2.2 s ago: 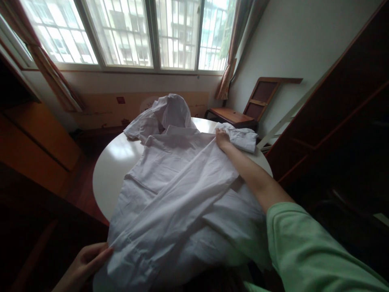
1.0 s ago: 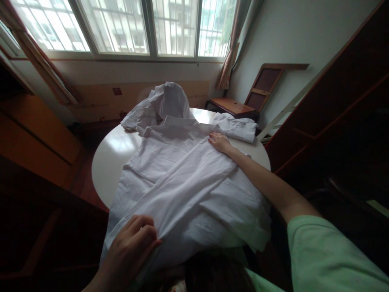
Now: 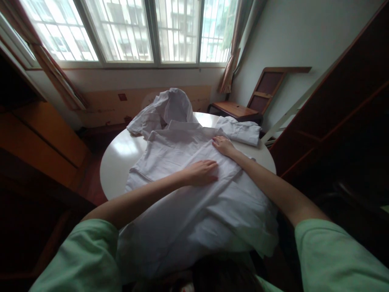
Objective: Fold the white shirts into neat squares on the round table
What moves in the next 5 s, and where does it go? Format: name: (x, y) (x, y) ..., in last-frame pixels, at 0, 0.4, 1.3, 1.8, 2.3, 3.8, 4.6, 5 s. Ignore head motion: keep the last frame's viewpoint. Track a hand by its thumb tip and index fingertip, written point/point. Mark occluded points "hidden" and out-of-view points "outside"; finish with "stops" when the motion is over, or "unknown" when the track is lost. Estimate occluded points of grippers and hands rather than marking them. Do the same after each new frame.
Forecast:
white long-sleeved shirt: (190, 193) (190, 193) (190, 193) (189, 190) (189, 190) (195, 177) (197, 182) (197, 180)
left hand: (217, 178)/(219, 166) (197, 228)/(208, 198) (138, 194)/(137, 178) (147, 152)/(139, 146) (155, 137)/(154, 138) (161, 124)/(157, 128) (151, 151)/(147, 153) (153, 151)/(150, 149)
right hand: (213, 142)/(212, 139) (213, 142)/(212, 140) (213, 143)/(212, 140) (225, 138)/(227, 132) (222, 134)/(223, 134) (221, 118)/(226, 113) (175, 158)/(178, 160) (163, 154)/(168, 160)

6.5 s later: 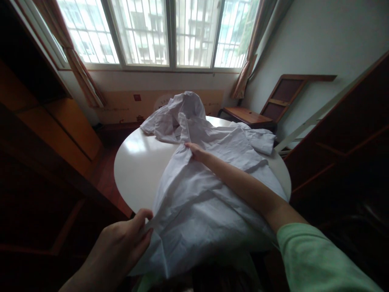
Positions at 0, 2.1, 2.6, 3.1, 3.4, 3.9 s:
white long-sleeved shirt: (210, 188) (219, 189) (219, 192) (219, 193) (220, 193) (220, 190)
left hand: (147, 228)/(150, 222) (191, 228)/(192, 191) (168, 263)/(175, 248) unknown
right hand: (184, 146)/(183, 147) (188, 170)/(188, 180) (187, 187)/(186, 185) (188, 186)/(185, 184) (185, 187)/(183, 187) (174, 200)/(170, 193)

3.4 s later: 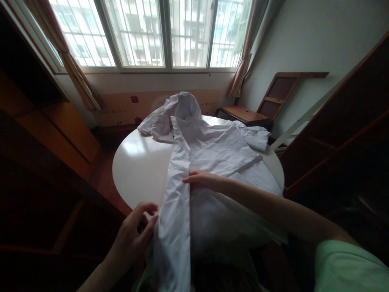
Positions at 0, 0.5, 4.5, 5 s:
white long-sleeved shirt: (214, 188) (214, 185) (195, 194) (192, 191)
left hand: (157, 218)/(159, 215) (172, 190)/(179, 190) (138, 154)/(145, 143) (131, 144)/(133, 141)
right hand: (181, 184)/(179, 184) (170, 196)/(167, 189) (243, 146)/(243, 141) (251, 137)/(249, 136)

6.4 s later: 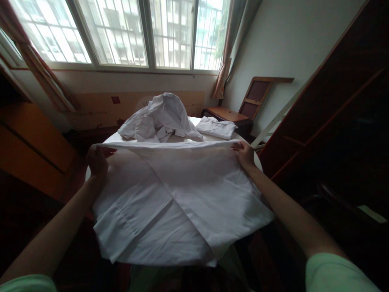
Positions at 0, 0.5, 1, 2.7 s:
right hand: (234, 143)/(232, 145) (243, 147)/(243, 149) (242, 145)/(241, 150) (236, 142)/(241, 143)

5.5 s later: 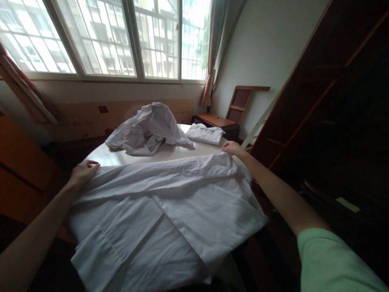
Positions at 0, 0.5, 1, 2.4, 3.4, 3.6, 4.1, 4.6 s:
left hand: (99, 166)/(97, 167) (93, 166)/(91, 166) (90, 164)/(90, 168) unknown
right hand: (222, 151)/(225, 149) (226, 150)/(228, 154) (224, 154)/(223, 156) (217, 168)/(206, 164) unknown

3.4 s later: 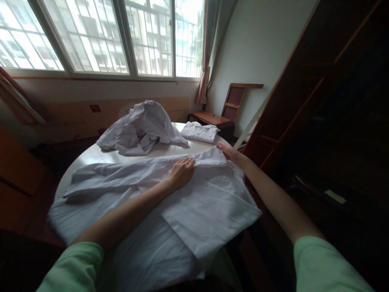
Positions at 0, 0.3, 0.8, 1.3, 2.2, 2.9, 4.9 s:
left hand: (192, 169)/(196, 163) (192, 168)/(196, 163) (195, 174)/(198, 165) (194, 169)/(195, 167) (201, 136)/(202, 134) (201, 137)/(201, 136) (212, 161)/(213, 160)

